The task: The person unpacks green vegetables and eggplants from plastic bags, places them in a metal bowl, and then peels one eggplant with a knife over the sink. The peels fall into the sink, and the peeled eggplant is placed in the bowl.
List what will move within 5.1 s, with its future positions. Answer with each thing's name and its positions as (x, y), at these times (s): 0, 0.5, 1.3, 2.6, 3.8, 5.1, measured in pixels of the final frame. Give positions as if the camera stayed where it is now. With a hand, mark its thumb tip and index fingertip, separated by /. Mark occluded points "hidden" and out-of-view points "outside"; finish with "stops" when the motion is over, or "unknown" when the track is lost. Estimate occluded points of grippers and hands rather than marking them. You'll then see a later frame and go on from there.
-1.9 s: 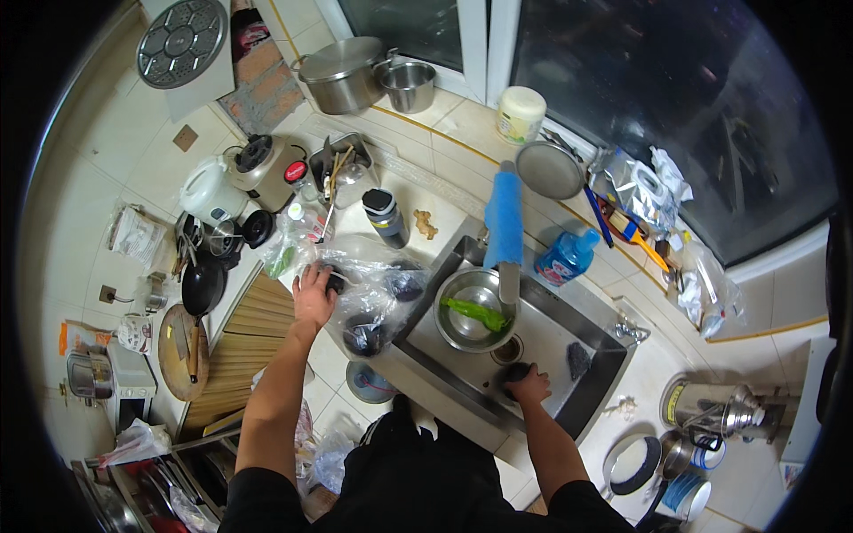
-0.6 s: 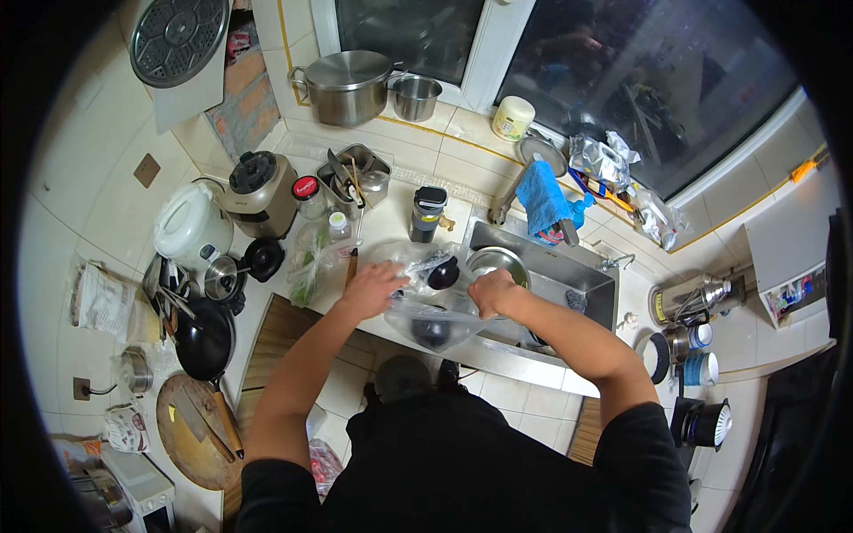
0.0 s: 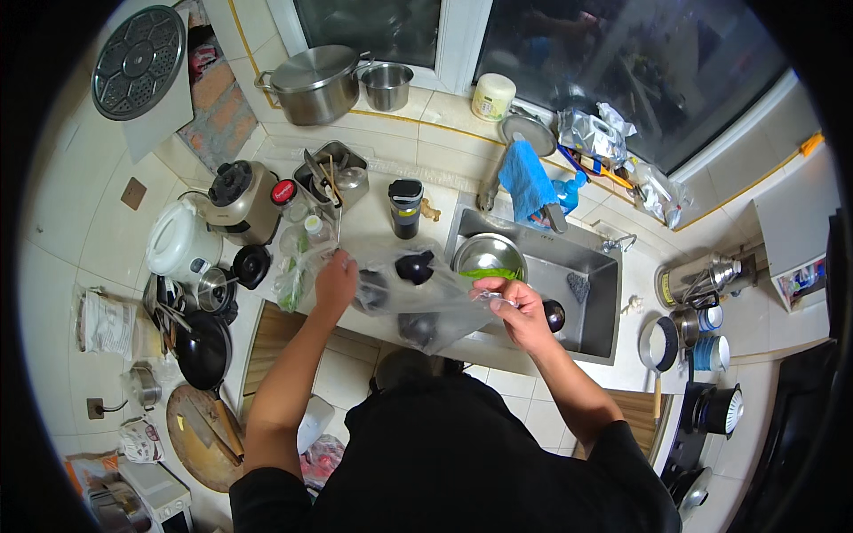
clear plastic bag of eggplants: (413, 296) (413, 296) (426, 295) (412, 300) (414, 316) (402, 304)
left hand: (359, 262)/(350, 260) (355, 236)/(353, 235) (423, 235)/(421, 267) (420, 324)/(407, 308) (403, 286)/(403, 259) (387, 245)/(397, 247)
right hand: (490, 305)/(510, 309) (490, 343)/(520, 338) (468, 356)/(472, 346) (484, 351)/(486, 334) (391, 261)/(380, 271) (413, 281)/(409, 269)

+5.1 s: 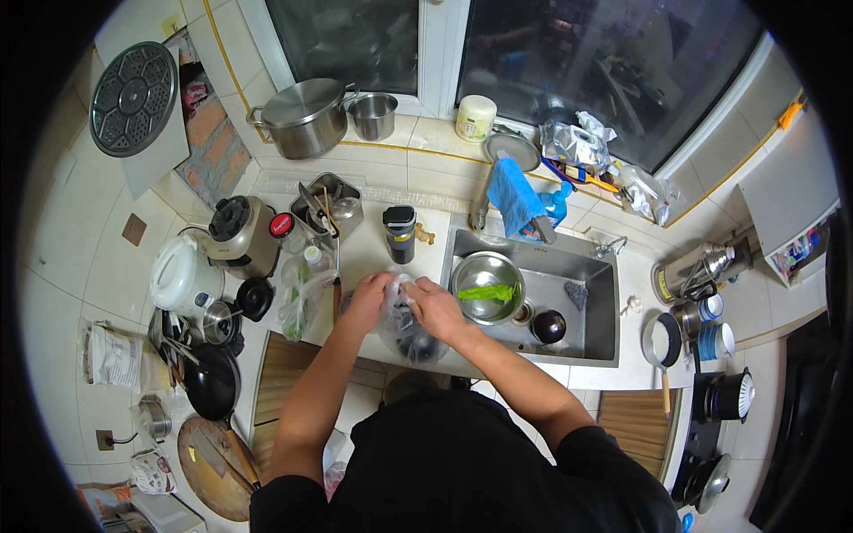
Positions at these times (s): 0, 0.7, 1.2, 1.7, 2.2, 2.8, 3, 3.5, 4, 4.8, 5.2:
clear plastic bag of eggplants: (405, 326) (413, 328) (404, 327) (392, 321) (403, 326) (397, 315) (387, 306) (422, 341) outside outside outside
left hand: (386, 271)/(395, 272) (418, 303)/(415, 295) (404, 272)/(405, 277) (374, 349)/(365, 351) (403, 301)/(402, 299) (391, 320)/(390, 305) (403, 335)/(402, 306) (423, 353)/(414, 354) (507, 516)/(507, 518) outside outside
right hand: (413, 304)/(408, 292) (457, 288)/(446, 286) (394, 314)/(397, 304) (407, 309)/(403, 311) (407, 302)/(415, 292) (417, 331)/(422, 312) (404, 341)/(403, 296) (463, 346)/(457, 328) (487, 458)/(467, 454) outside outside

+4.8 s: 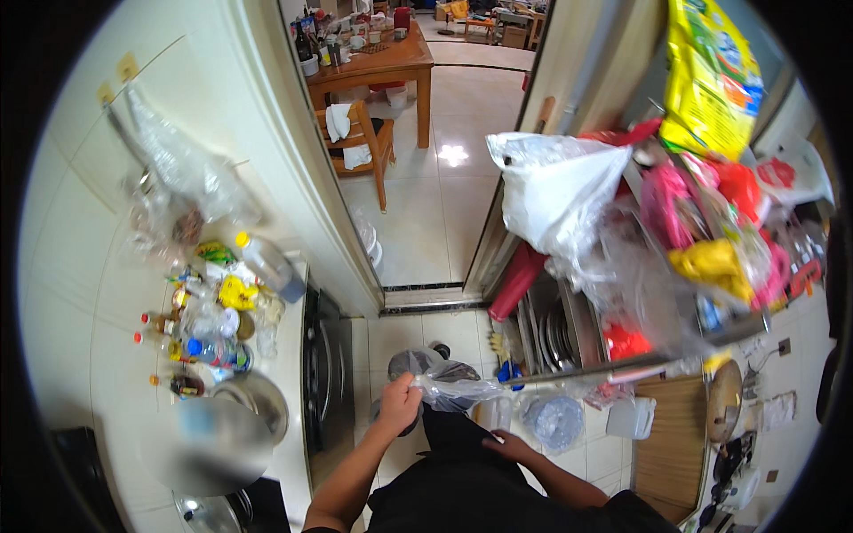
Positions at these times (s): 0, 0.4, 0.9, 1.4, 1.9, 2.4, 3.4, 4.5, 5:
clear plastic bag of eggplants: (440, 381) (424, 227) (376, 185) (312, 223) (309, 237) (308, 225) hidden hidden hidden
left hand: (416, 386)/(411, 390) (404, 251)/(404, 257) (359, 200)/(361, 210) (299, 239)/(299, 245) (307, 266)/(312, 267) (362, 231)/(354, 232) (488, 352)/(486, 351) outside outside/(594, 531)
right hand: (484, 439)/(490, 431) (470, 328)/(470, 328) (499, 322)/(502, 330) (474, 278)/(479, 290) (475, 282)/(479, 294) (472, 332)/(473, 343) (405, 453)/(394, 449) outside outside

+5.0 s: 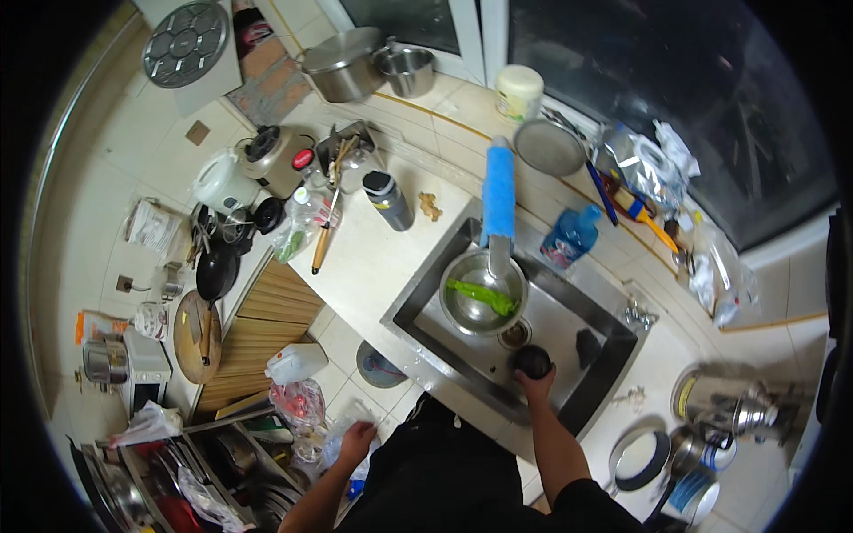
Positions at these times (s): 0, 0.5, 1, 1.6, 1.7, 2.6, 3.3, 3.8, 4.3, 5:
round dark purple eggplant: (530, 362) (521, 366) (468, 390) (461, 389) (466, 390) (502, 388) (512, 373) (515, 364) (517, 375) (516, 366)
black-handled kitchen knife: (328, 160) (328, 160) (328, 160) (325, 163) (318, 164) (560, 360) (560, 396) (537, 387) (546, 393) (539, 391)
left hand: (374, 429)/(372, 426) (383, 413)/(384, 409) (332, 193)/(341, 199) (336, 185)/(343, 188) (331, 195)/(338, 198) (463, 382)/(477, 371) (498, 363)/(508, 345) (508, 356)/(514, 335) (512, 367)/(517, 347) (511, 371)/(512, 334)
right hand: (518, 369)/(553, 360) (526, 368)/(534, 361) (493, 410)/(481, 375) (500, 415)/(476, 377) (502, 415)/(481, 376) (493, 411)/(521, 368) (536, 433)/(544, 413) (523, 418)/(533, 420) (524, 420)/(535, 424) (512, 414)/(524, 415)

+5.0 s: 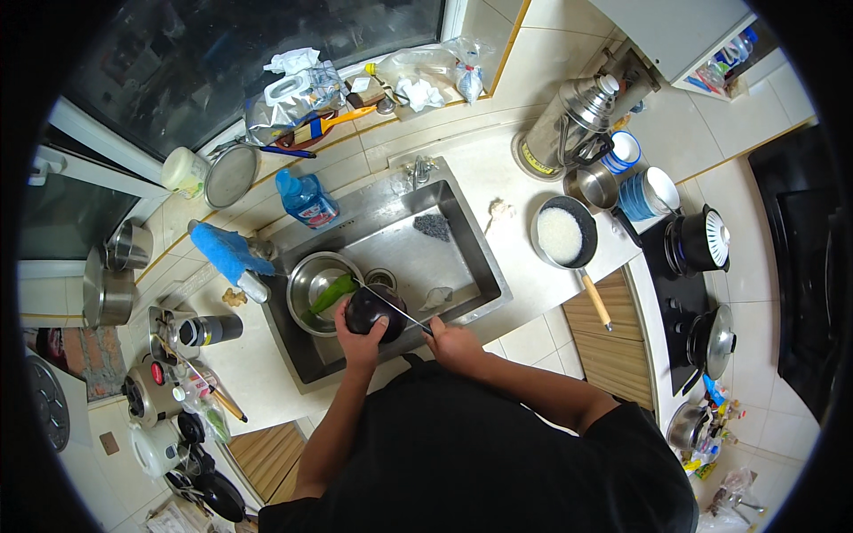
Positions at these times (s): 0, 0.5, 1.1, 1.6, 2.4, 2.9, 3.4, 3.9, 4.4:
round dark purple eggplant: (376, 313) (381, 313) (378, 315) (386, 318) (392, 316) (398, 327) (389, 329) (399, 327) (402, 331)
black-handled kitchen knife: (397, 310) (402, 309) (399, 309) (406, 311) (416, 302) (444, 310) (441, 318) (396, 343) (398, 329)
left hand: (382, 318)/(352, 299) (388, 320)/(359, 298) (381, 318)/(355, 302) (383, 317)/(361, 302) (366, 308)/(393, 298) (366, 320)/(398, 304) (351, 328)/(386, 303) (360, 321)/(394, 304) (366, 318)/(394, 311)
right hand: (423, 337)/(433, 326) (424, 336)/(435, 328) (425, 334)/(434, 329) (435, 334)/(442, 326) (443, 313)/(446, 310) (467, 310)/(473, 307) (462, 329)/(465, 321) (441, 349)/(451, 332) (435, 340)/(453, 329)

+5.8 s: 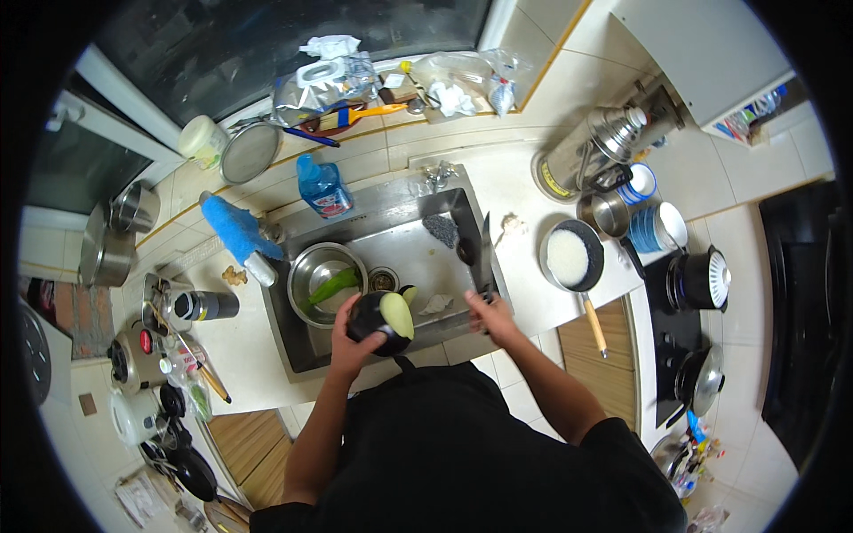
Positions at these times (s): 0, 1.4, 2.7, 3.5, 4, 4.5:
round dark purple eggplant: (380, 322) (363, 319) (385, 347) (381, 355) (376, 325) (393, 319)
black-handled kitchen knife: (485, 261) (438, 325) (441, 323) (441, 322) (440, 308) (444, 308)
left hand: (384, 336)/(358, 295) (389, 343)/(330, 299) (366, 382)/(377, 310) (328, 360)/(405, 324) (331, 331)/(374, 294) (354, 300)/(420, 299)
right hand: (467, 295)/(472, 304) (475, 341)/(511, 338) (473, 332)/(499, 323) (469, 327)/(485, 319) (473, 323)/(495, 317) (475, 320)/(492, 319)

